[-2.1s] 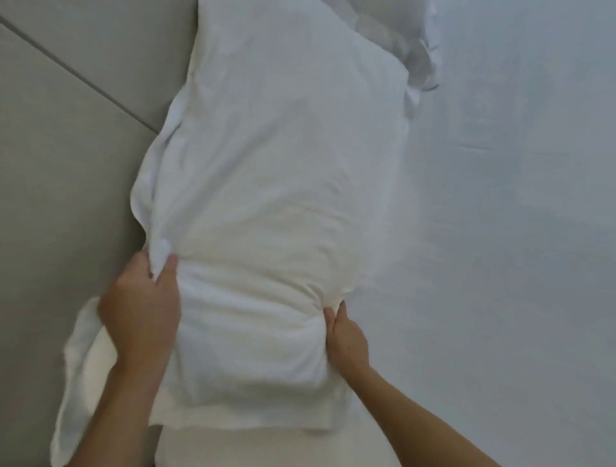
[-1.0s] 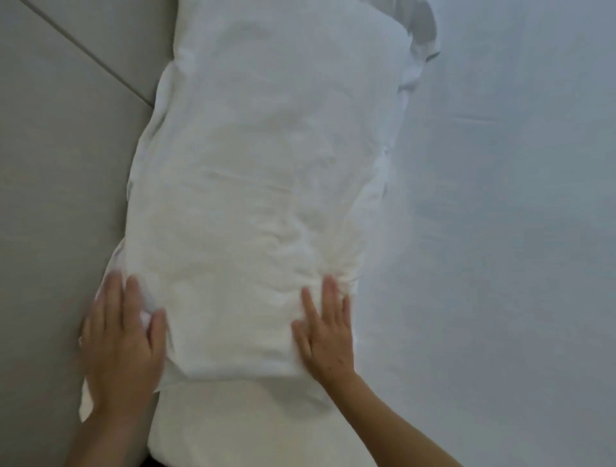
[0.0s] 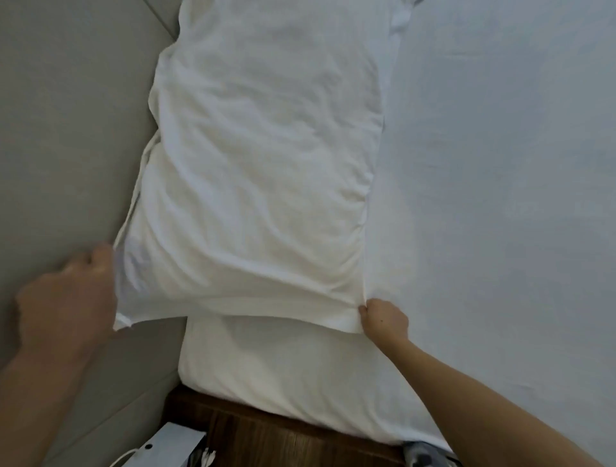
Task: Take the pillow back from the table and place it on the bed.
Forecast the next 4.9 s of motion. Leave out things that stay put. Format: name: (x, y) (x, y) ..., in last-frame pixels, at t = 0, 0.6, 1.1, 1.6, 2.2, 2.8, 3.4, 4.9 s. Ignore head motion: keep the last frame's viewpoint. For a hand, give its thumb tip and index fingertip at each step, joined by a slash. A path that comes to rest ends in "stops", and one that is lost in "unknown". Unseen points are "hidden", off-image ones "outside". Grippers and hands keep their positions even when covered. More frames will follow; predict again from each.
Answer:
white pillow: (265, 149) (269, 135) (269, 135) (269, 135) (269, 135) (269, 135) hidden hidden
left hand: (94, 300)/(96, 279) (235, 197)/(227, 163) (189, 210)/(168, 182) (261, 314)/(246, 294) outside unknown
right hand: (366, 303)/(369, 313) (354, 238)/(371, 217) (342, 279)/(358, 260) (475, 340)/(463, 329) outside unknown

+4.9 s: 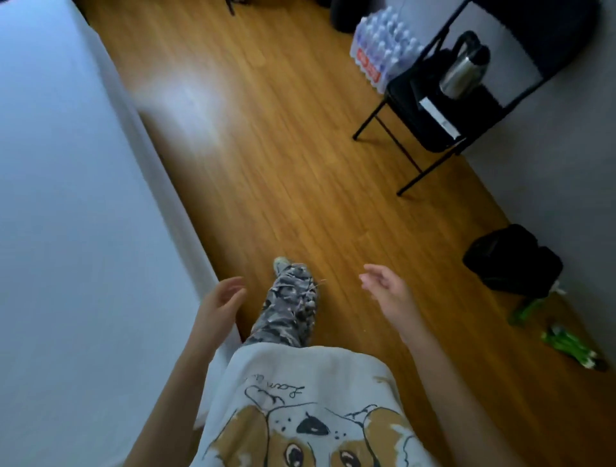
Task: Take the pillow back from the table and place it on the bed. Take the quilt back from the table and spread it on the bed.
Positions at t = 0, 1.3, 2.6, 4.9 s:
left hand: (244, 286)/(245, 276) outside outside outside
right hand: (361, 273)/(360, 265) outside outside outside

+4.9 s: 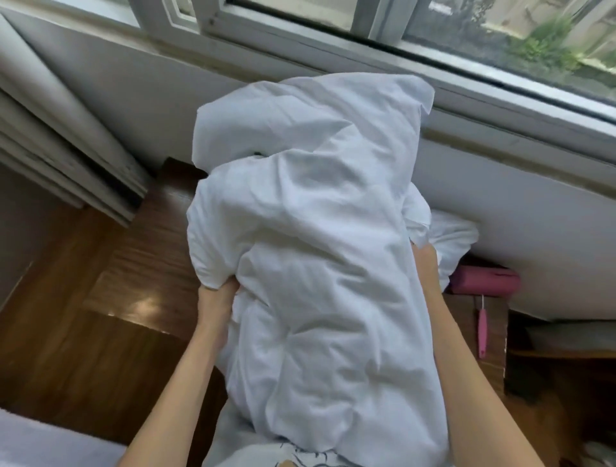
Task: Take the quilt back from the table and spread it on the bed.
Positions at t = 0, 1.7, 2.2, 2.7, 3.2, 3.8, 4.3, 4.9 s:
white quilt: (322, 260) outside outside outside outside outside outside outside
left hand: (247, 274)/(243, 273) outside unknown
right hand: (386, 227)/(383, 242) outside unknown

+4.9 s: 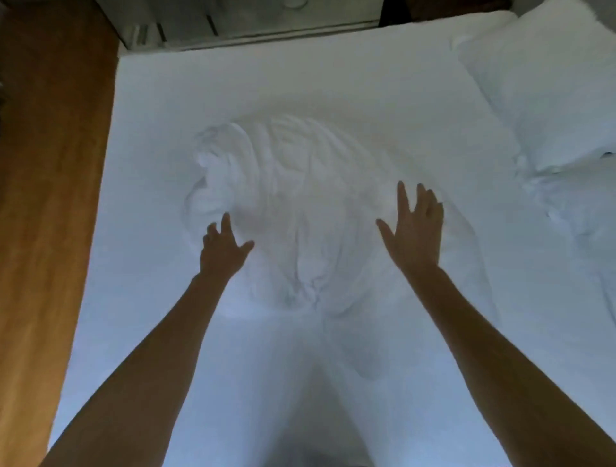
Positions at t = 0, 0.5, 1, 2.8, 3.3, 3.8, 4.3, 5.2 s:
white quilt: (322, 221) (324, 219) (333, 225) (336, 240) (328, 271) (372, 296) (331, 313) (370, 425)
left hand: (253, 240)/(221, 213) (304, 321)/(276, 295) (285, 266)/(284, 264) (283, 322)/(274, 317) (183, 373)/(198, 341) (241, 322)/(231, 308) (371, 390)/(375, 418) outside
right hand: (379, 218)/(405, 186) (355, 319)/(369, 274) (398, 291)/(398, 272) (403, 337)/(403, 327) (468, 349)/(463, 309) (557, 209)/(503, 148) (378, 276)/(350, 208) (374, 390)/(383, 371)

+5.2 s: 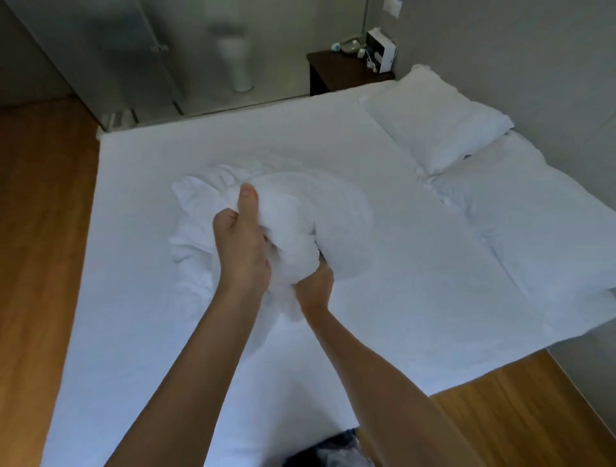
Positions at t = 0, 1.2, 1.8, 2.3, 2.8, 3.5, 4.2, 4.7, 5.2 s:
white quilt: (274, 231) (308, 233) (322, 231) (352, 217) (418, 169) (444, 187) (444, 173) (456, 173) (451, 174)
left hand: (246, 183)/(260, 204) (321, 305)/(320, 290) (370, 303)/(363, 280) (380, 263)/(367, 250) (483, 153)/(452, 151) (474, 213)/(457, 218) (504, 168)/(468, 176) (501, 175)/(491, 179) (485, 133)/(460, 128)
right hand: (294, 260)/(301, 254) (383, 275)/(376, 272) (371, 288)/(363, 265) (422, 184)/(419, 181) (492, 66)/(494, 38) (508, 264)/(510, 241) (517, 212)/(504, 214) (502, 186)/(491, 184) (529, 121)/(512, 111)

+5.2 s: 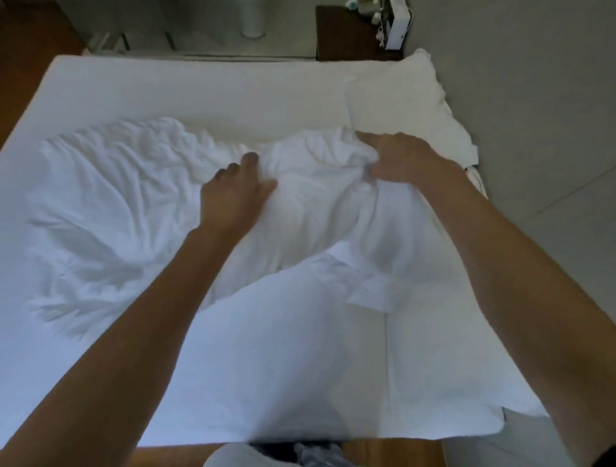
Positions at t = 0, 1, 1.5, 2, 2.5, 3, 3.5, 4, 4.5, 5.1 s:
white quilt: (226, 226) (259, 230) (259, 230) (259, 230) (259, 230) (111, 247) (49, 230) outside outside (14, 282)
left hand: (270, 184)/(248, 165) (136, 407)/(131, 388) outside outside outside (11, 292)/(17, 268) (5, 260)/(13, 248) outside outside outside
right hand: (366, 180)/(364, 156) (262, 361)/(264, 341) outside outside outside/(9, 276) (43, 274)/(59, 261) outside outside outside outside

